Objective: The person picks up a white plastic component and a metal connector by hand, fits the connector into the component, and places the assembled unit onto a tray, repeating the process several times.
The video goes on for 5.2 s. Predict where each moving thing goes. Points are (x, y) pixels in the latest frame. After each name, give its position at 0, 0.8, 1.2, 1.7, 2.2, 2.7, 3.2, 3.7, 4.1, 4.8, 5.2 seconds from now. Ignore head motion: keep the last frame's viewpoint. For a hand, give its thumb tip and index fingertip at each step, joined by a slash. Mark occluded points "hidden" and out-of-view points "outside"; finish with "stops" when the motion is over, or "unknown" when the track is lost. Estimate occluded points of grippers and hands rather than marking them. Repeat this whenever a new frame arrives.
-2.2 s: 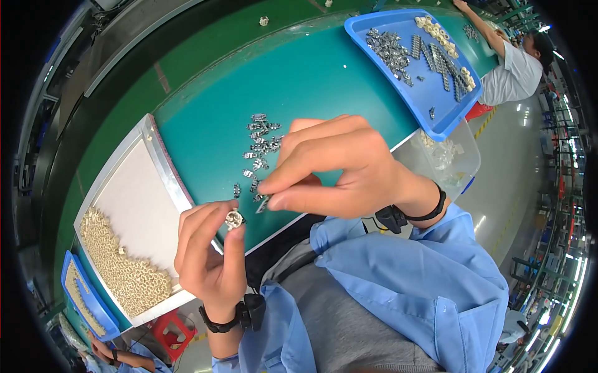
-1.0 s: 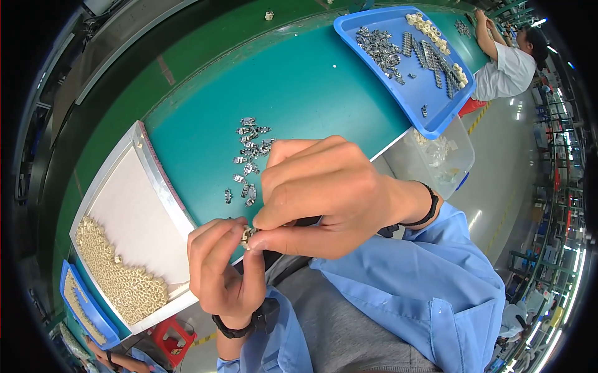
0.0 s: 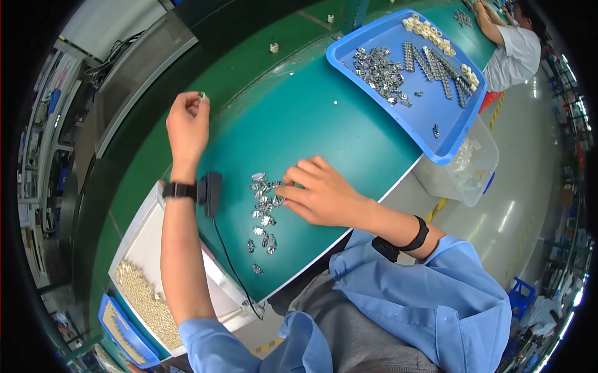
white plastic component: (202, 96) (226, 94) stops
white plastic component: hidden hidden hidden hidden (157, 283) (257, 298) (257, 302) (263, 304) (268, 304) (261, 268) (214, 89)
small metal connector: hidden (283, 224) (282, 227) (275, 210) (279, 234) (263, 309) hidden hidden hidden hidden hidden
left hand: (205, 100)/(200, 99) (145, 217)/(143, 214) (123, 282)/(119, 285) (124, 268)/(121, 272) (162, 283)/(153, 275) (262, 296)/(250, 288) (257, 302)/(246, 287) (263, 304)/(254, 288) (269, 305)/(261, 290) (260, 271)/(252, 251) (219, 91)/(214, 89)
right hand: (290, 204)/(283, 195) (292, 221)/(288, 220) (292, 224)/(287, 225) (288, 208)/(282, 208) (289, 232)/(277, 230) (275, 305)/(269, 305) (266, 306)/(258, 312) (268, 306)/(258, 310) (273, 305)/(268, 308) (283, 270)/(264, 266) (292, 199)/(283, 193)

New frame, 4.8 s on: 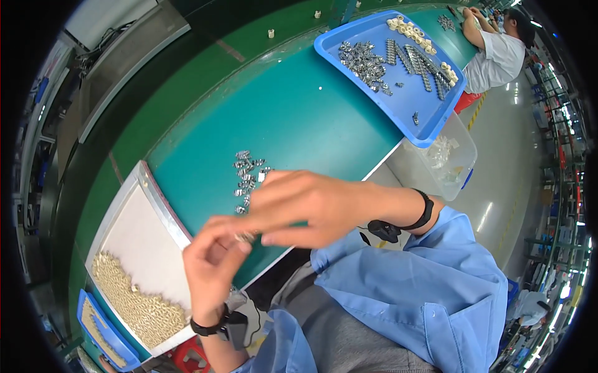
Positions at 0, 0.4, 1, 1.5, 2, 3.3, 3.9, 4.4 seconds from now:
white plastic component: (245, 237) (206, 64) (225, 64) stops
white plastic component: hidden hidden hidden hidden hidden (247, 268) (247, 258) (203, 73)
small metal connector: hidden hidden (271, 173) (264, 191) (262, 180) (246, 265) hidden hidden
left hand: (244, 241)/(236, 218) (210, 67)/(205, 65) (157, 113)/(150, 103) (114, 284)/(110, 286) (116, 268)/(109, 265) (254, 266)/(237, 259) (258, 255)/(240, 247) (207, 79)/(199, 78)
right hand: (270, 235)/(250, 228) (277, 171)/(269, 163) (283, 179)/(278, 173) (275, 192)/(267, 185) (273, 181)/(263, 175) (260, 268)/(269, 253) (260, 264)/(258, 241) (276, 185)/(261, 169)

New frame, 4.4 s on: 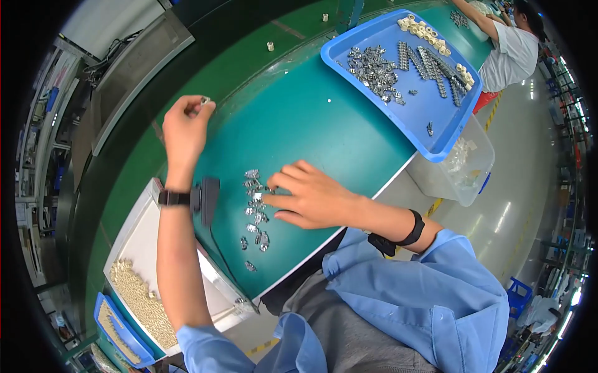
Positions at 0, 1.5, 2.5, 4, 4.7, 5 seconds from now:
white plastic component: (205, 101) (287, 39) stops
white plastic component: hidden hidden (256, 272) (243, 297) (249, 297) (252, 278)
small metal connector: hidden hidden (268, 259) (239, 307) (248, 305) hidden
left hand: (210, 104)/(203, 103) (129, 271)/(126, 275) (258, 273)/(248, 265) (237, 306)/(234, 280) (249, 309)/(239, 285) (258, 283)/(243, 263)
right hand: (282, 210)/(267, 196) (290, 228)/(288, 225) (266, 254)/(265, 249) (252, 304)/(240, 304) (261, 302)/(250, 301) (262, 279)/(243, 271)

